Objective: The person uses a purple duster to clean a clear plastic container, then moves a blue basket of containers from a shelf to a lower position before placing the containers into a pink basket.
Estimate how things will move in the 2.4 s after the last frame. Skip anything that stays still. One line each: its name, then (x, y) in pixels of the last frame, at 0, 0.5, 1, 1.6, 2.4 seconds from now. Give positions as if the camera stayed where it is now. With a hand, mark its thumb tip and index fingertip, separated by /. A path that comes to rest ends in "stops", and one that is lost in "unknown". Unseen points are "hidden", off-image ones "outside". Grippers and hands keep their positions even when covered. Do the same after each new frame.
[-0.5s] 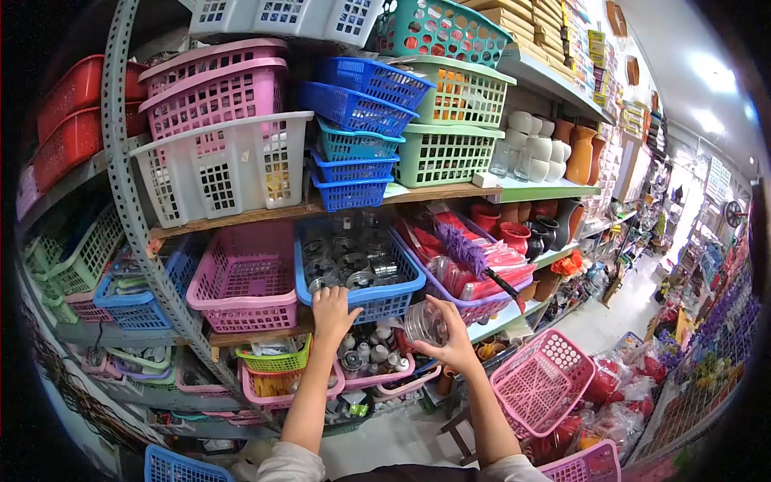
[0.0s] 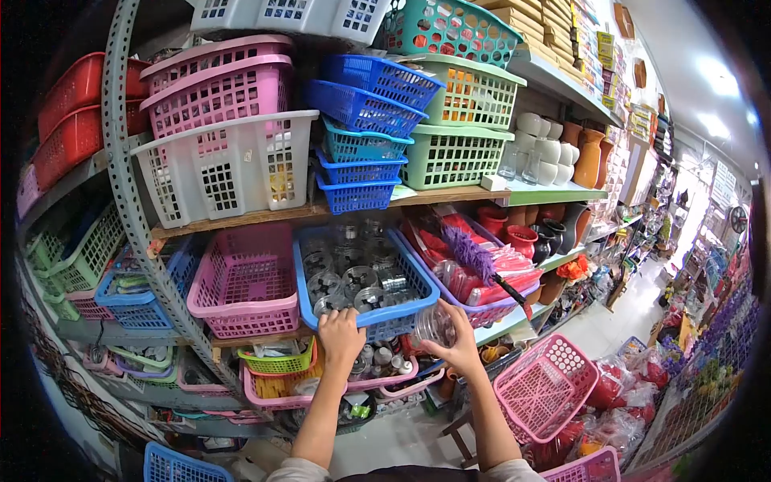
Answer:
large blue plastic basket: (363, 282) (358, 284) (355, 281) (360, 274) (386, 281)
clear round plastic container: (435, 327) (397, 272) (390, 274) (390, 270) hidden
left hand: (362, 324)/(355, 317) (358, 332)/(352, 327) (356, 331)/(353, 327) (354, 319)/(350, 315) (523, 391)/(530, 371)
right hand: (422, 344)/(442, 300) (392, 285)/(401, 253) (384, 295)/(391, 262) (383, 301)/(388, 305) (516, 392)/(534, 373)

